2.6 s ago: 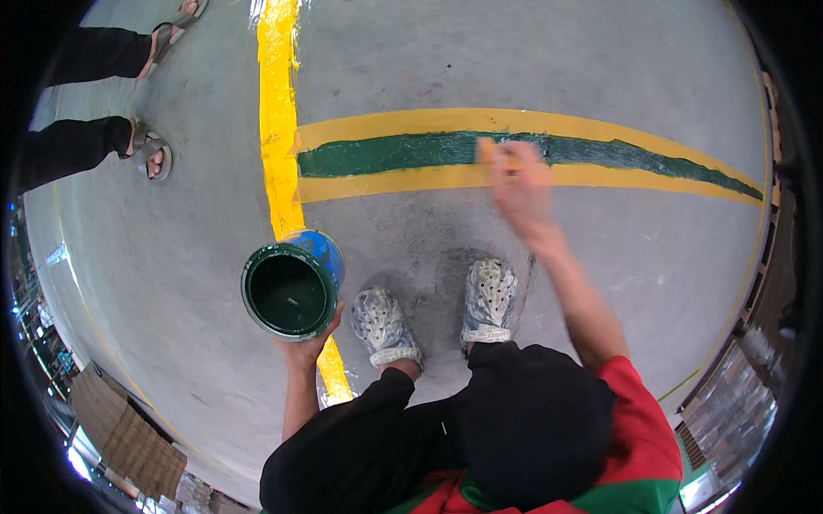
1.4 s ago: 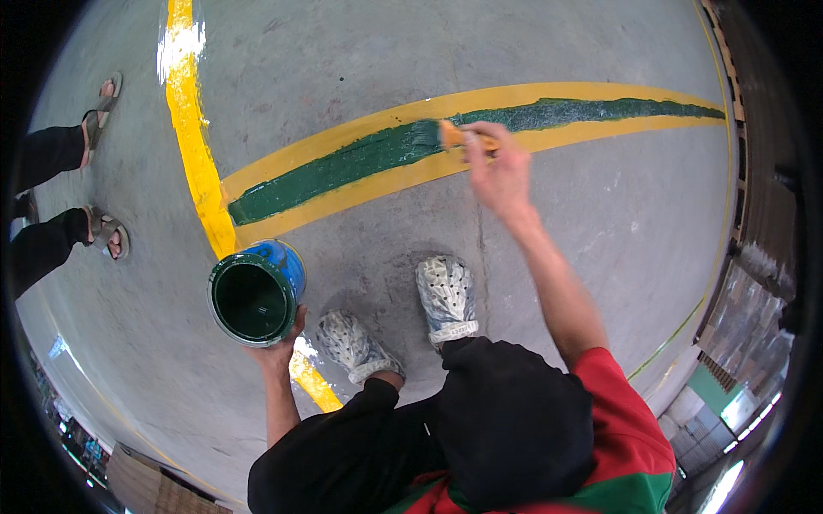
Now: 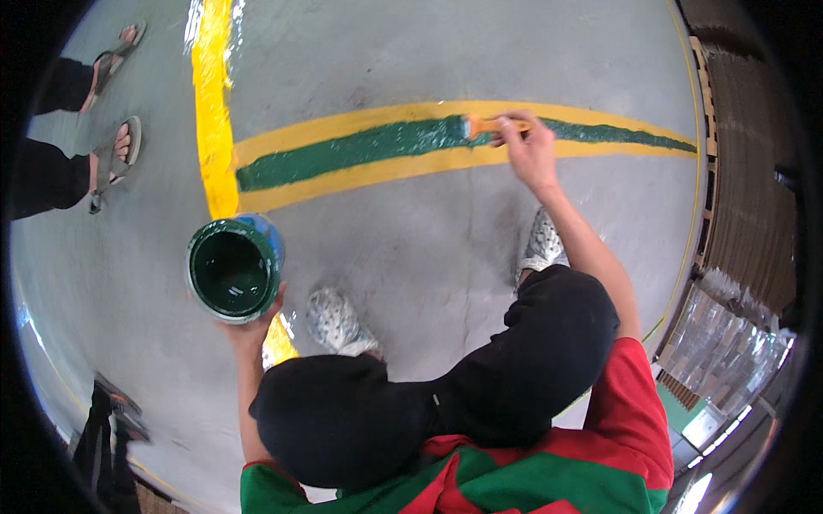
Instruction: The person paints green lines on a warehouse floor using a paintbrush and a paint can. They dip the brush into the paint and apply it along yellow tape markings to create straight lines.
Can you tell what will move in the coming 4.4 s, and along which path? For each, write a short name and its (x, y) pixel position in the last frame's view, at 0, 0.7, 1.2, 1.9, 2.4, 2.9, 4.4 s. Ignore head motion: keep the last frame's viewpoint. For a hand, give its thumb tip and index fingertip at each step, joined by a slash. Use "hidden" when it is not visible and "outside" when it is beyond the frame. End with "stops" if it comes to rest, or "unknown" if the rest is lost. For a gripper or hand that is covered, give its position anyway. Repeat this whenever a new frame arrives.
blue can of green paint: (235, 267) (275, 210) (448, 115) (444, 124) (498, 127) (527, 142) (469, 92)
paintbrush with orange handle: (481, 126) (477, 134) (595, 133) (613, 134) (614, 125) (582, 139) (572, 127)
left hand: (276, 286)/(229, 261) (326, 229)/(253, 208) (471, 154)/(440, 104) (463, 159)/(438, 105) (510, 163)/(490, 100) (521, 166)/(523, 109) (486, 131)/(454, 69)
right hand: (507, 124)/(506, 122) (488, 149)/(486, 139) (594, 142)/(595, 134) (606, 141)/(608, 134) (636, 137)/(627, 129) (601, 146)/(598, 137) (569, 145)/(570, 136)

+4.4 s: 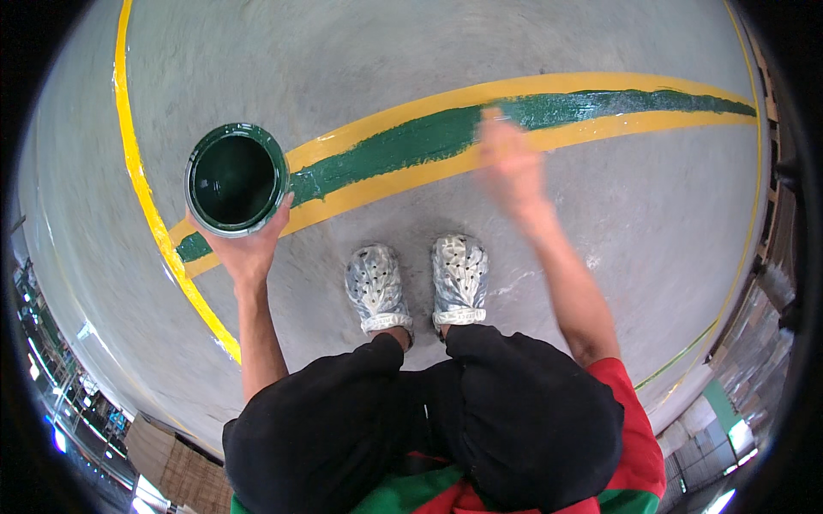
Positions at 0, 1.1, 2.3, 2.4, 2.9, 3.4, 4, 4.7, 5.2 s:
blue can of green paint: (238, 180) (217, 147) (514, 56) (513, 57) (522, 56) (521, 60) (596, 68) (643, 55) (679, 90)
paintbrush with orange handle: (492, 117) (470, 138) (681, 114) (699, 113) (640, 109) (596, 122) (646, 105) (732, 99) (722, 99)
left hand: (291, 199)/(204, 176) (269, 146)/(202, 135) (544, 104)/(506, 45) (543, 106)/(503, 44) (548, 106)/(518, 46) (546, 110)/(516, 52) (616, 109)/(572, 29) (642, 97)/(625, 16) (665, 122)/(667, 48)
right hand: (491, 148)/(488, 134) (491, 154)/(487, 143) (688, 117)/(686, 114) (694, 117)/(695, 111) (655, 121)/(652, 114) (612, 144)/(610, 119) (642, 121)/(646, 104) (750, 121)/(745, 115) (734, 107)/(731, 95)

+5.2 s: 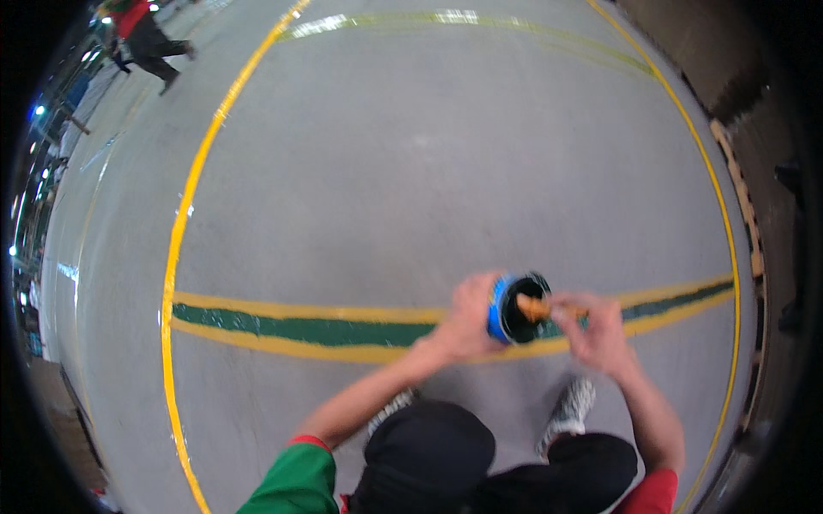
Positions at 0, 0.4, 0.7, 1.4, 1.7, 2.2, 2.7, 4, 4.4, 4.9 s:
blue can of green paint: (519, 308) (542, 311) (534, 321) (512, 304) (509, 304) (511, 304) (511, 305) (511, 302) (517, 302) (564, 286)
paintbrush with orange handle: (538, 308) (593, 296) (608, 317) (567, 326) (620, 319) (628, 321) (624, 320) (601, 324) (608, 322) (658, 294)
left hand: (505, 339)/(502, 272) (531, 340)/(537, 277) (531, 349)/(522, 292) (525, 333)/(504, 294) (522, 332)/(504, 292) (523, 334)/(505, 293) (523, 335)/(504, 292) (523, 332)/(504, 292) (529, 331)/(509, 291) (576, 322)/(543, 262)
right hand: (558, 312)/(555, 300) (625, 285)/(614, 283) (633, 310)/(626, 307) (574, 347)/(574, 332) (628, 322)/(626, 320) (632, 330)/(633, 326) (636, 318)/(635, 315) (612, 333)/(613, 327) (606, 340)/(608, 324) (686, 293)/(686, 289)

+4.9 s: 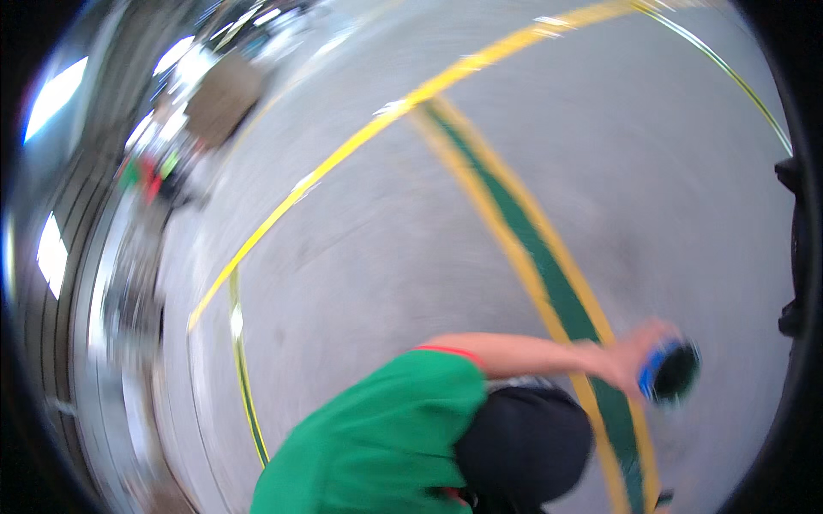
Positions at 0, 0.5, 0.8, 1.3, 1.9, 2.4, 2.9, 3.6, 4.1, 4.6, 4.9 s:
blue can of green paint: (669, 371) (688, 393) (695, 428) (695, 505) (638, 485) (655, 457) (657, 458) (660, 449) (657, 453) (678, 421) (704, 443)
paintbrush with orange handle: (664, 502) (711, 412) (701, 437) hidden outside outside outside outside outside hidden outside
left hand: (639, 408)/(680, 336) (650, 422)/(697, 358) (658, 447)/(715, 399) unknown
right hand: outside (730, 430)/(735, 417) (709, 436)/(711, 428) unknown

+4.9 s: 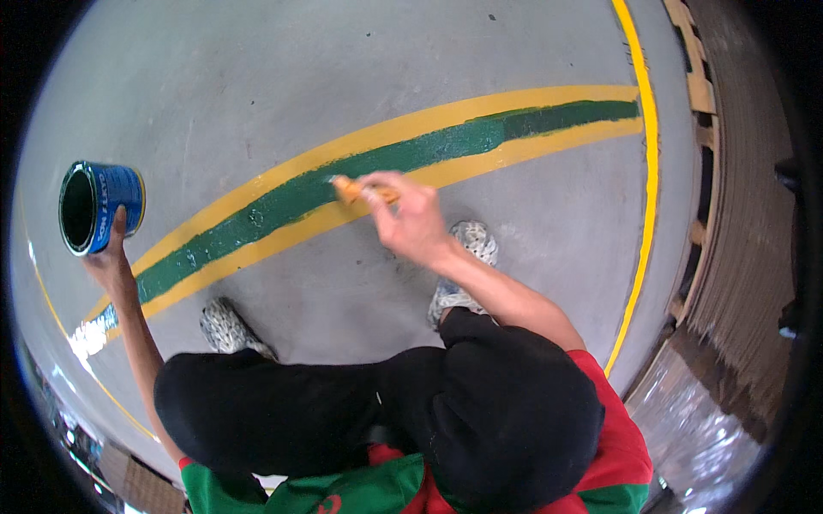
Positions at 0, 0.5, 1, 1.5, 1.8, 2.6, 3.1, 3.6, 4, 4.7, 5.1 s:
blue can of green paint: (102, 207) (187, 165) (247, 141) (266, 128) (257, 135) (258, 140) (267, 131) (260, 133) (255, 132) (382, 111) (506, 119)
paintbrush with orange handle: (350, 190) (533, 128) (572, 127) (390, 190) (610, 121) (620, 121) (454, 148) (466, 144) (594, 121) (595, 128) (536, 111)
left hand: (118, 210)/(93, 203) (227, 181)/(174, 168) (289, 169)/(237, 136) (306, 160)/(255, 124) (303, 168)/(248, 131) (307, 173)/(244, 131) (315, 166)/(257, 125) (309, 167)/(251, 128) (305, 166)/(246, 126) (394, 157)/(333, 79) (486, 164)/(480, 60)
right hand: (385, 190)/(382, 179) (536, 155)/(534, 130) (593, 130)/(591, 130) (418, 188)/(414, 176) (620, 120)/(620, 116) (623, 114)/(624, 111) (476, 150)/(474, 148) (470, 186)/(458, 157) (607, 124)/(606, 122) (667, 148)/(651, 129) (560, 102)/(551, 93)

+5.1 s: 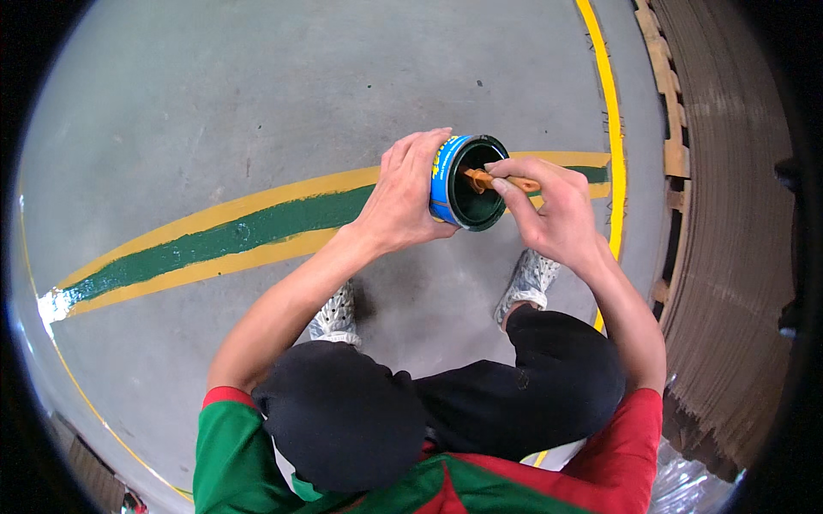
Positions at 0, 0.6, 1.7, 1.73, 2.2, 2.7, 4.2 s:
blue can of green paint: (468, 182) (499, 160) (486, 128) (486, 127) (494, 129) (493, 131) (527, 84)
paintbrush with orange handle: (489, 180) (576, 187) (615, 175) (605, 175) (589, 185) (615, 181) hidden
left hand: (448, 219)/(453, 132) (494, 193)/(490, 125) (499, 177)/(478, 132) (499, 176)/(479, 131) (504, 176)/(488, 130) (503, 178)/(488, 128) (560, 164)/(437, 25)
right hand: (508, 175)/(504, 166) (601, 189)/(595, 184) (612, 181)/(613, 171) (601, 186)/(603, 173) (597, 196)/(595, 192) (621, 185)/(621, 178) (469, 190)/(465, 172)

